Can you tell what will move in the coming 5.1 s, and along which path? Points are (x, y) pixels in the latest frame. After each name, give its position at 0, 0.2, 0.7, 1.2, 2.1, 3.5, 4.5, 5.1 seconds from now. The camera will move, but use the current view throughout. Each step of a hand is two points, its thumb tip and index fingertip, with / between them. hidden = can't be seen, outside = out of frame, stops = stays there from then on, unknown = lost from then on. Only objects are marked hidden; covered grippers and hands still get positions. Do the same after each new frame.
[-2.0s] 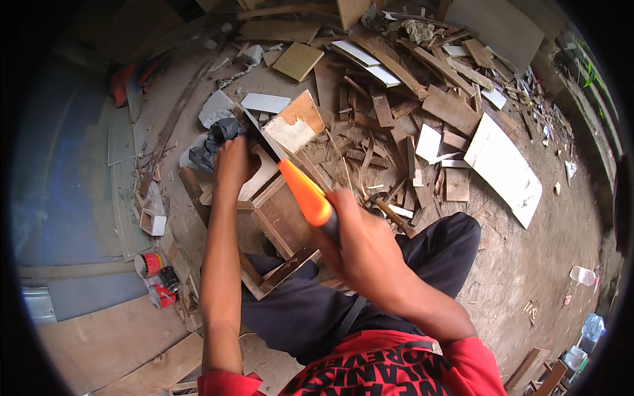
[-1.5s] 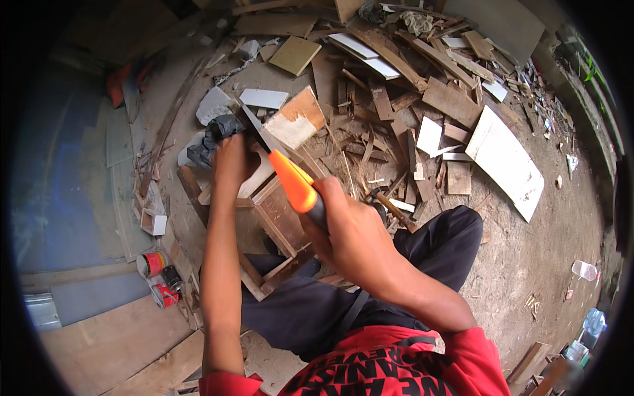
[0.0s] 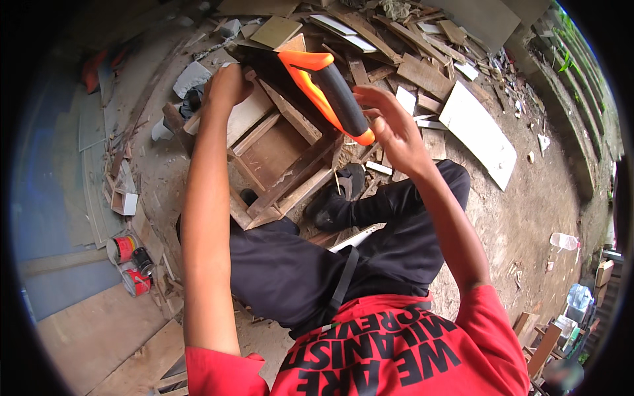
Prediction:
hand saw with orange handle: (295, 75) (293, 77) (297, 81) (283, 69) (297, 95) (271, 47) (262, 54) (255, 40)
wooden stool frame: (266, 144) (266, 140) (276, 133) (263, 152) (257, 122) (256, 135) stops
left hand: (247, 83)/(241, 75) (253, 77)/(251, 66) (264, 71)/(253, 67) (253, 88)/(242, 79) (250, 102)/(240, 89) (270, 122)/(269, 101) (266, 124)/(267, 109) (269, 123)/(270, 107)
right hand: (362, 122)/(360, 93) (325, 110)/(339, 93) (299, 56)/(328, 84) (292, 87)/(313, 105) (335, 128)/(337, 118) (269, 41)/(294, 39) (243, 54)/(272, 47) (249, 31)/(266, 22)

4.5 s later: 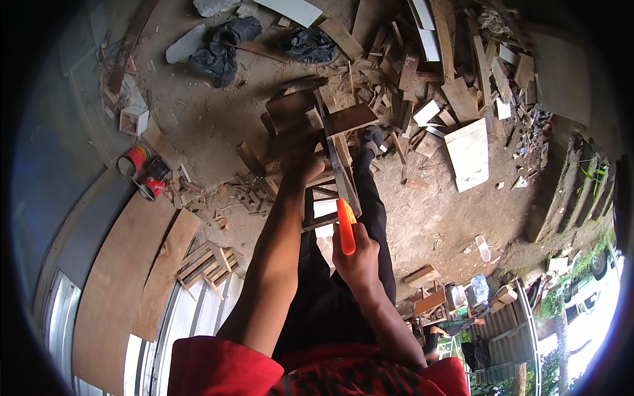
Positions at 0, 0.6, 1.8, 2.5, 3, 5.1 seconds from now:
hand saw with orange handle: (342, 194) (342, 182) (341, 179) (342, 178) (342, 187) (402, 241)
wooden stool frame: (309, 166) (309, 166) (307, 168) (308, 163) (308, 164) (308, 185)
left hand: (318, 160)/(320, 136) (320, 158)/(323, 136) (319, 159)/(323, 136) (324, 153)/(325, 134) (323, 154)/(320, 140) (304, 145)/(304, 135)
right hand: (337, 240)/(350, 235) (344, 232)/(353, 239) (342, 224)/(350, 229) (332, 216)/(343, 211) (338, 227)/(345, 227) (388, 279)/(392, 289)

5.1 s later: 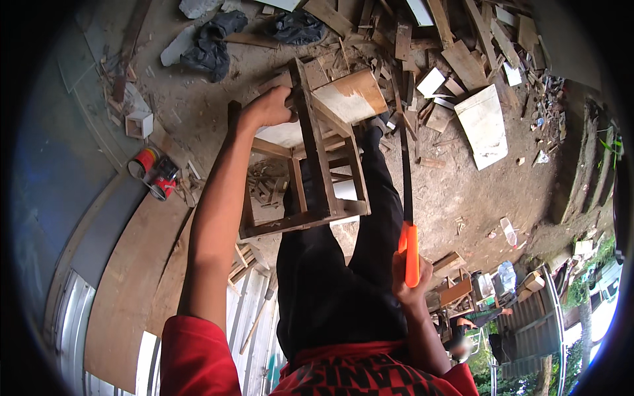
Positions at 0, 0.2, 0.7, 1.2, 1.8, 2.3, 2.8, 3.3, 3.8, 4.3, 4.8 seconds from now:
hand saw with orange handle: (408, 208) (402, 207) (356, 185) (328, 180) (351, 191) (373, 141) (332, 109) (355, 110) (346, 119) (363, 127) (358, 164)
wooden stool frame: (302, 156) (308, 155) (291, 139) (284, 131) (285, 149) (306, 139) (296, 136) (301, 147) (299, 150) (304, 153) (296, 145)
left hand: (293, 115)/(293, 105) (298, 113)/(297, 106) (276, 93)/(282, 88) (259, 109)/(250, 106) (283, 102)/(274, 106) (301, 76)/(293, 80) (301, 65)/(288, 88) (277, 112)/(264, 120) (249, 123)/(243, 120) (239, 151)/(264, 151) (252, 103)/(255, 116)
right hand: (395, 254)/(400, 267) (388, 255)/(395, 266) (356, 236)/(366, 240) (341, 227)/(351, 228) (361, 240)/(372, 245) (334, 207)/(365, 185) (320, 154)/(337, 139) (342, 153)/(359, 146) (334, 161)/(352, 151) (346, 166)/(362, 156) (326, 180)/(340, 176)

